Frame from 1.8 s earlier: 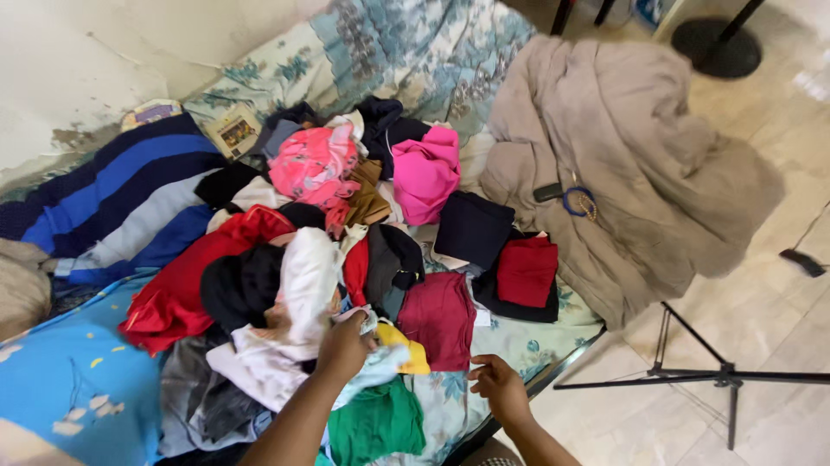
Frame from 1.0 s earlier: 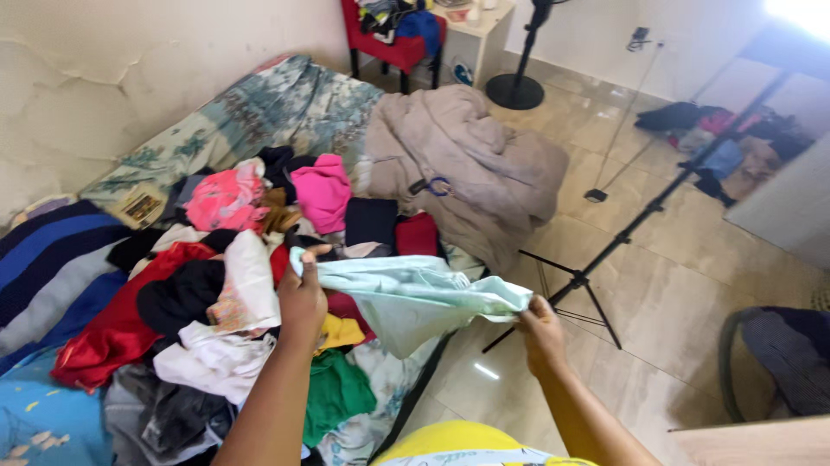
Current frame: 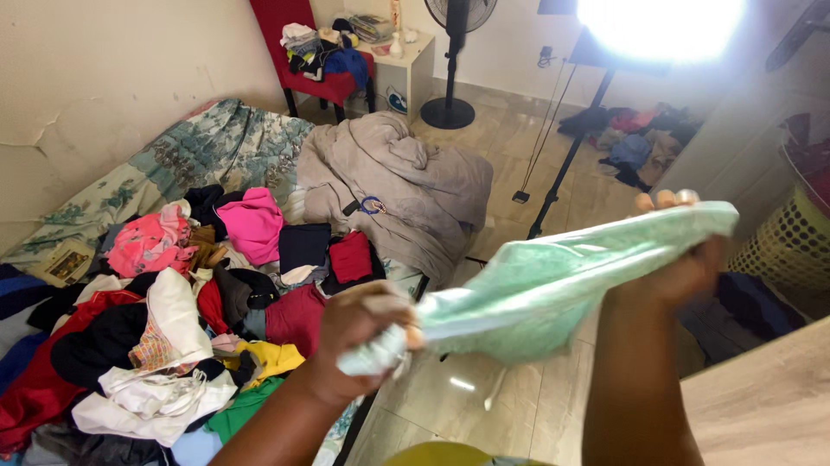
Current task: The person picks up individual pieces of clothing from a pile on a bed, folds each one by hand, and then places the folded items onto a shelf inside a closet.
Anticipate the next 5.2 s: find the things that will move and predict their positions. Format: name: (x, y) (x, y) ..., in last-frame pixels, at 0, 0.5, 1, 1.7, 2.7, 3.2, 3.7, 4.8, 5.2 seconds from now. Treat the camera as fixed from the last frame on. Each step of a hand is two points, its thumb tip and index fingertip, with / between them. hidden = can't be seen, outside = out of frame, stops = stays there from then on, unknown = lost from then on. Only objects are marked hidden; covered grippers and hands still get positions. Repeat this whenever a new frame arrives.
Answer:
pale mint garment: (532, 291) (408, 319) (399, 288) (390, 321) (401, 356) (422, 325) (417, 327) (412, 392) (384, 354)
left hand: (413, 334)/(409, 318) (423, 223)/(412, 209) (378, 216)/(365, 220) (342, 239)/(380, 243) (365, 302)/(370, 297) (412, 336)/(414, 312) (390, 296)/(419, 298) (421, 367)/(419, 311) (378, 327)/(380, 321)
right hand: (611, 208)/(595, 208) (415, 216)/(395, 220) (467, 243)/(472, 230) (442, 289)/(427, 279) (439, 323)/(436, 310) (419, 267)/(417, 260) (467, 328)/(475, 315) (425, 354)/(415, 353) (403, 324)/(404, 305)

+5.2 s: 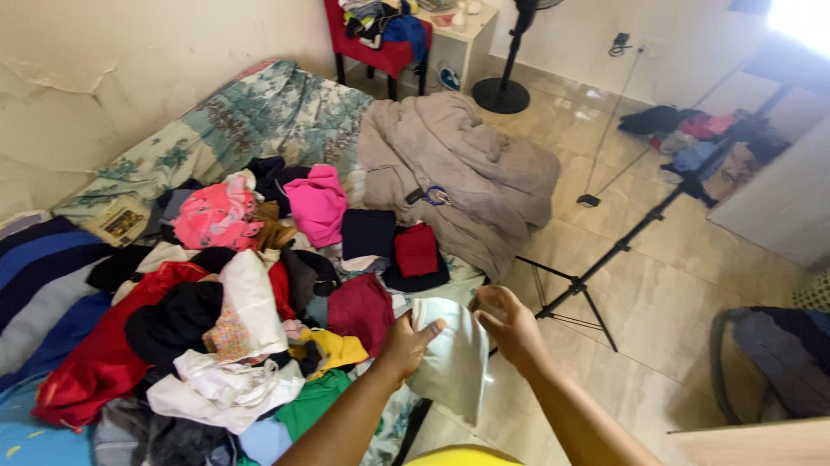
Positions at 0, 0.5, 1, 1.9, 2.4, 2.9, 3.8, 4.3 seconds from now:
pale mint garment: (451, 352) (422, 318) (369, 228) (360, 215) (364, 194) (375, 189) (419, 266) (440, 304)
navy folded garment: (368, 233) (368, 233) (368, 233) (368, 233) (354, 208) (363, 199) (487, 302) (403, 311)
cream top: (362, 263) (362, 263) hidden hidden (354, 183) (361, 140) (401, 209) (473, 291)
left hand: (448, 325)/(446, 316) (397, 291)/(411, 292) (352, 214)/(328, 204) (339, 294)/(332, 262) (362, 261)/(345, 249) (350, 211)/(350, 208) (389, 284)/(394, 281) (374, 252)/(354, 233)
right hand: (470, 322)/(470, 302) (444, 317)/(426, 325) (376, 234)/(375, 226) (347, 258)/(335, 227) (371, 217)/(364, 193) (378, 212)/(375, 186) (509, 309)/(506, 301) (423, 336)/(414, 302)

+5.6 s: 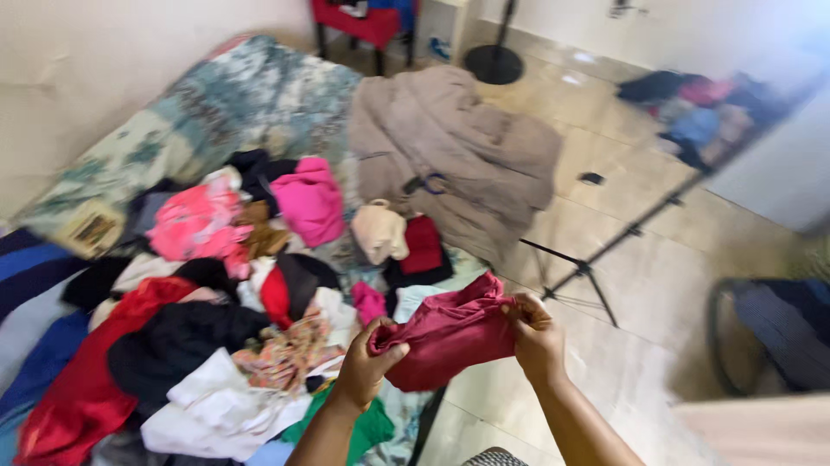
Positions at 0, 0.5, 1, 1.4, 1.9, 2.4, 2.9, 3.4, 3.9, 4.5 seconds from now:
maroon leggings: (447, 335) (517, 384) (560, 407) (457, 388) (548, 355) (558, 390) (595, 421) (579, 394) (551, 386) (529, 420)
left hand: (406, 347)/(399, 328) (514, 326)/(511, 320) (580, 382)/(576, 356) (426, 396)/(423, 383) (594, 360)/(583, 350) (621, 456)/(611, 424) (605, 413)/(601, 354) (518, 352)/(503, 335) (569, 352)/(560, 346) (546, 412)/(558, 389)
right hand: (503, 309)/(502, 301) outside/(551, 455) (559, 427)/(561, 405) (583, 355)/(579, 338) (561, 463)/(538, 434) (623, 388)/(600, 356) (668, 416)/(665, 392) (707, 393)/(721, 380) (570, 354)/(564, 358) (565, 426)/(569, 361)

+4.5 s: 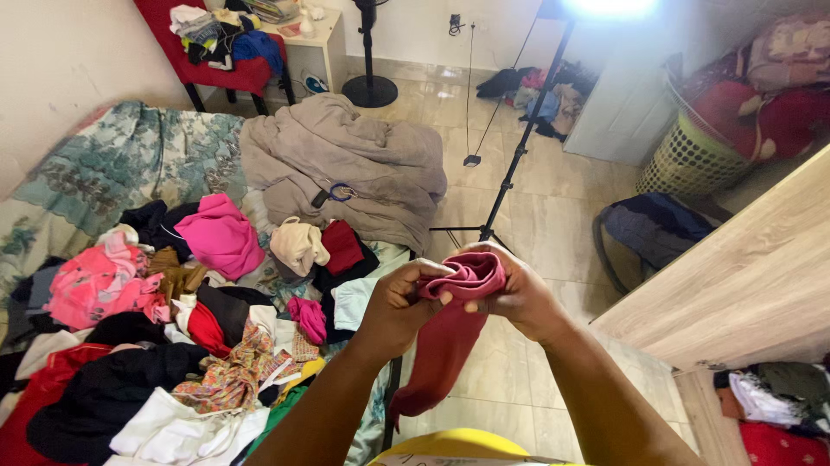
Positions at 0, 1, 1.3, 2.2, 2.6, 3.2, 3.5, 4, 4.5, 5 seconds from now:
maroon leggings: (450, 324) (480, 298) (484, 311) (450, 317) (462, 354) (454, 362) (457, 346) (462, 348) (461, 356) (448, 337)
left hand: (449, 297)/(451, 275) (481, 379)/(473, 383) (474, 347)/(493, 342) (413, 300)/(458, 317) (429, 324)/(421, 314) (433, 327)/(438, 342) (469, 344)/(451, 316) (458, 319)/(468, 314) (467, 338)/(466, 320) (431, 332)/(456, 328)
right hand: (467, 305)/(461, 261) (490, 267)/(486, 245) (474, 235)/(479, 217) (496, 320)/(480, 306) (481, 322)/(493, 298) (476, 339)/(469, 325) (471, 325)/(468, 310) (491, 292)/(497, 288) (500, 313)/(474, 323) (484, 275)/(444, 292)

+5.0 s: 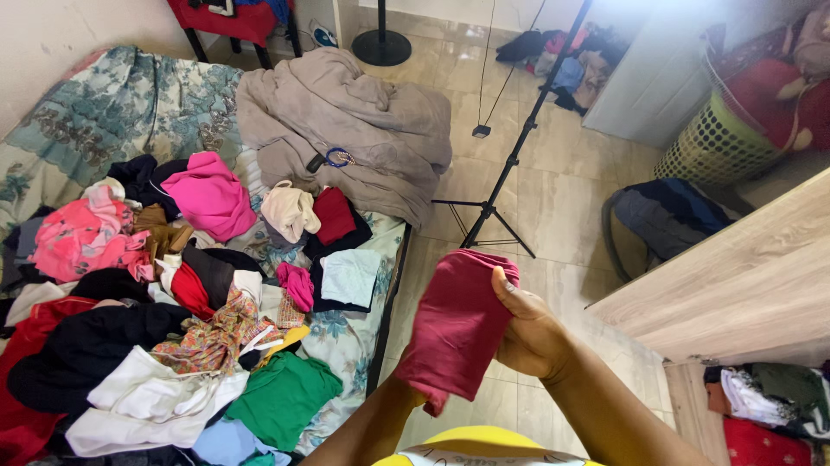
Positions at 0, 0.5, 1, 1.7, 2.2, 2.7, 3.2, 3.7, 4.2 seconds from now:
maroon leggings: (456, 324) (450, 299) (475, 313) (421, 329) (434, 313) (433, 322) (506, 323) (627, 355) outside
left hand: (438, 314)/(463, 310) (421, 303)/(432, 295) (421, 305)/(428, 297) (426, 301)/(450, 305) (408, 288)/(445, 287) (390, 290)/(440, 286) (460, 308)/(465, 292) (555, 324)/(560, 302) outside
right hand: (503, 267)/(458, 281) (515, 241)/(454, 258) (551, 245)/(499, 258) (459, 263)/(414, 293) (481, 265)/(471, 255) (481, 280)/(462, 284) (551, 303)/(524, 295) (665, 381)/(645, 351) outside

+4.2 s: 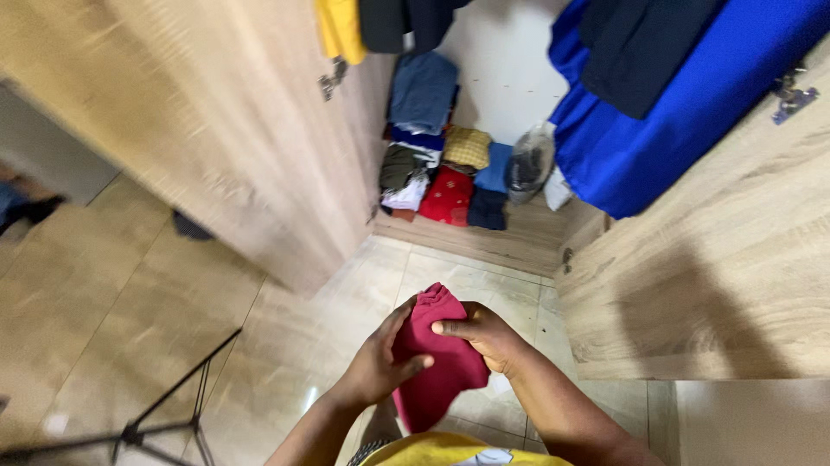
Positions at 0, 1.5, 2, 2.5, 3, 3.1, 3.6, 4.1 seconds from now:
maroon leggings: (437, 359) (536, 167) (533, 167) (533, 182) (509, 133) (509, 133) (509, 133) hidden
left hand: (429, 360)/(413, 297) (523, 177)/(523, 158) (532, 190)/(537, 175) (533, 195)/(533, 181) (485, 165)/(496, 161) (472, 151)/(484, 143) (365, 250)/(373, 228) (253, 421)/(250, 396)
right hand: (435, 328)/(424, 316) (544, 186)/(551, 179) (537, 179)/(551, 168) (533, 198)/(544, 185) (542, 178)/(523, 170) (537, 164)/(513, 153) (417, 197)/(385, 202) (287, 333)/(257, 375)

